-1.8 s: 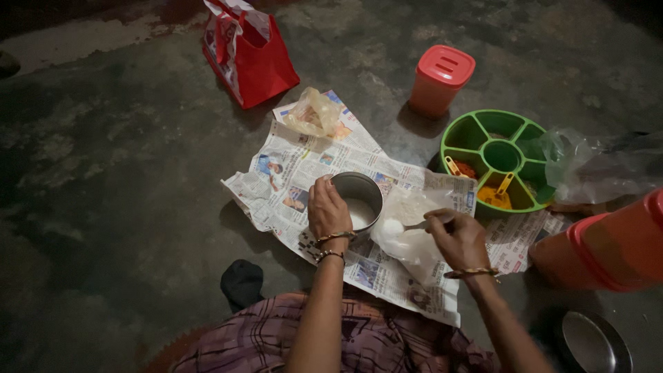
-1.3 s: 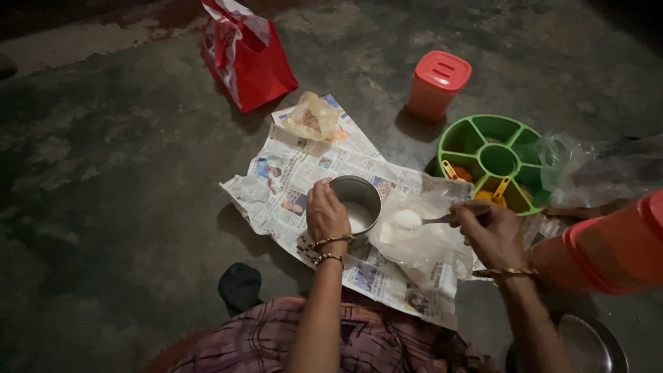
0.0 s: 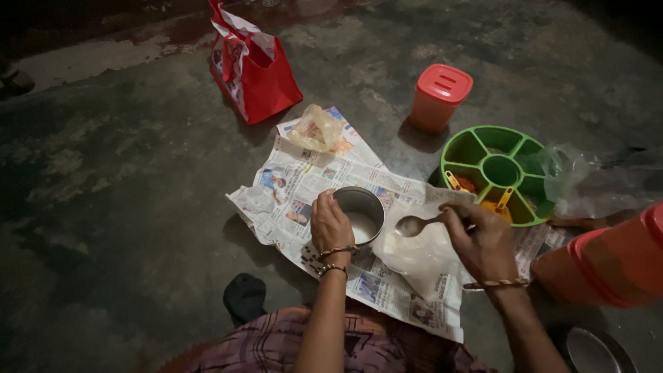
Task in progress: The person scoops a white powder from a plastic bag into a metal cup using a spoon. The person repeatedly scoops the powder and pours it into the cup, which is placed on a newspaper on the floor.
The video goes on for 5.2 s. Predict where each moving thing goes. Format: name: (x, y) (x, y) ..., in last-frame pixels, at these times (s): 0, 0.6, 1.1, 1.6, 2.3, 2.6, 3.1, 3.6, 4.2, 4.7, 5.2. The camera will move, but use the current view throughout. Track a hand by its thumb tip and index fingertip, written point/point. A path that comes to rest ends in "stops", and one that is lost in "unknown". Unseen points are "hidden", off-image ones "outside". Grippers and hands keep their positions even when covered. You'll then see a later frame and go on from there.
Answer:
metal spoon: (427, 221) (414, 220) (414, 219) (411, 235) (409, 241) (422, 238) (426, 228) (389, 188) (417, 219) (414, 227) (412, 244)
right hand: (447, 213)/(445, 203) (430, 238)/(420, 224) (424, 234)/(420, 221) (420, 240)/(420, 228) (427, 234)/(422, 232) (446, 228)/(444, 227) (459, 213)/(452, 216) (412, 207)/(407, 188) (440, 211)/(438, 203) (424, 236)/(422, 224) (431, 231)/(426, 233)

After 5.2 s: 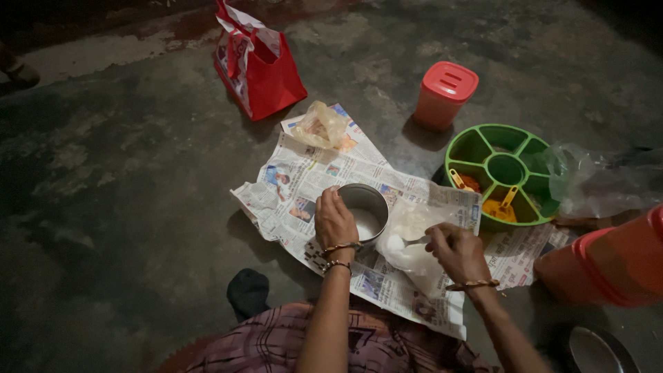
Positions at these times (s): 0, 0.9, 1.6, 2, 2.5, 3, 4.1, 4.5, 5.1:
metal spoon: (415, 241) (434, 226) (394, 190) (425, 209) (419, 220) (413, 240) (429, 226) (425, 221) (427, 215)
right hand: (435, 229)/(429, 231) (473, 215)/(462, 221) (417, 210)/(412, 193) (462, 210)/(453, 202) (427, 232)/(426, 220) (426, 232)/(422, 231) (461, 212)/(453, 215) (457, 203)/(450, 208) (463, 201)/(455, 202)

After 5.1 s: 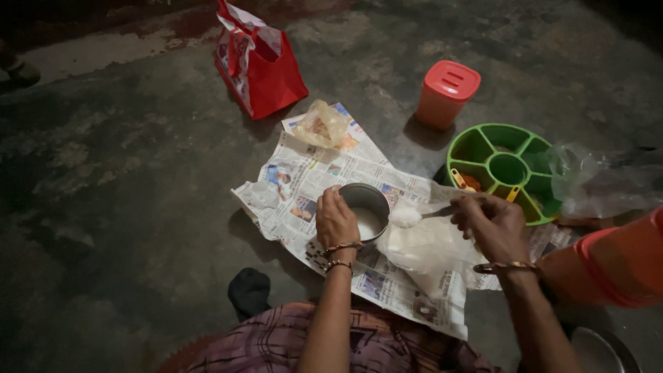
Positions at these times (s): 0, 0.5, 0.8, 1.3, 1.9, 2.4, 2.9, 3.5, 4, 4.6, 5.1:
metal spoon: (429, 214) (397, 196) (405, 184) (427, 216) (413, 226) (417, 236) (435, 231) (422, 204) (397, 189) (430, 225) (422, 225)
left hand: (337, 192)/(336, 187) (337, 193)/(336, 189) (337, 197)/(335, 187) (353, 217)/(327, 190) (342, 225)/(328, 191) (342, 225)/(332, 191) (342, 216)/(325, 192) (331, 186)/(332, 185) stops
right hand: (465, 200)/(457, 202) (423, 205)/(417, 193) (432, 203)/(429, 187) (444, 223)/(440, 212) (421, 232)/(419, 224) (439, 228)/(433, 225) (472, 218)/(460, 219) (466, 193)/(455, 192) (425, 205)/(419, 190) (448, 225)/(441, 217) (429, 236)/(425, 224)

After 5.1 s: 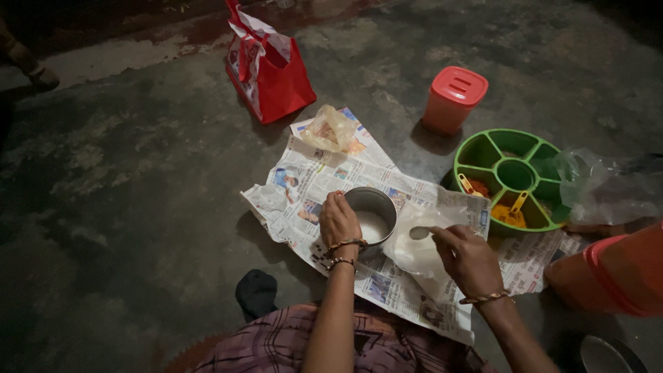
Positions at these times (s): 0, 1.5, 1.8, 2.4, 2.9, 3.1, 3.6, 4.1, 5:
metal spoon: (428, 230) (435, 244) (438, 239) (430, 229) (438, 211) (418, 205) (428, 207) (434, 227) (420, 244)
right hand: (435, 241)/(432, 229) (464, 236)/(458, 234) (471, 229)/(464, 230) (460, 214)/(457, 219) (478, 208)/(472, 209) (450, 203)/(445, 198) (467, 209)/(461, 201) (443, 238)/(440, 226) (437, 237)/(434, 232)

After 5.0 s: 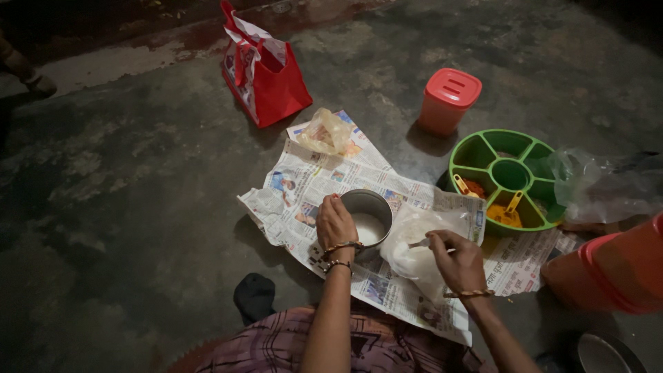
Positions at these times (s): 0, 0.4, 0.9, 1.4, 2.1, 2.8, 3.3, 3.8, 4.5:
metal spoon: (417, 245) (427, 241) (435, 241) (438, 237) (420, 205) (425, 214) (426, 230) (413, 239) (427, 238)
right hand: (434, 237)/(431, 233) (455, 233)/(448, 232) (464, 231)/(457, 229) (467, 231)/(461, 227) (456, 197)/(450, 197) (462, 220)/(457, 207) (433, 238)/(430, 226) (422, 242)/(420, 233) (455, 231)/(450, 226)

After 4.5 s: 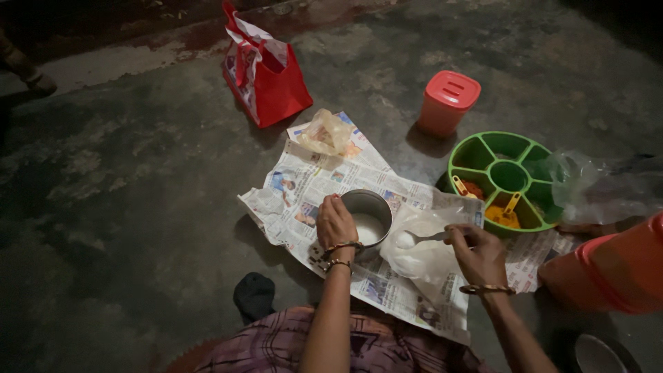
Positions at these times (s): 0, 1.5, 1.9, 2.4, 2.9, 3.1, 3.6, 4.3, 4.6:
metal spoon: (426, 237) (436, 233) (441, 229) (416, 208) (402, 204) (446, 204) (430, 233) (424, 232) (414, 243)
right hand: (454, 230)/(449, 226) (471, 230)/(465, 227) (480, 224)/(472, 222) (453, 208)/(447, 202) (418, 239)/(415, 224) (477, 217)/(476, 208) (440, 238)/(435, 227) (433, 240)/(432, 231) (426, 243)/(424, 237)

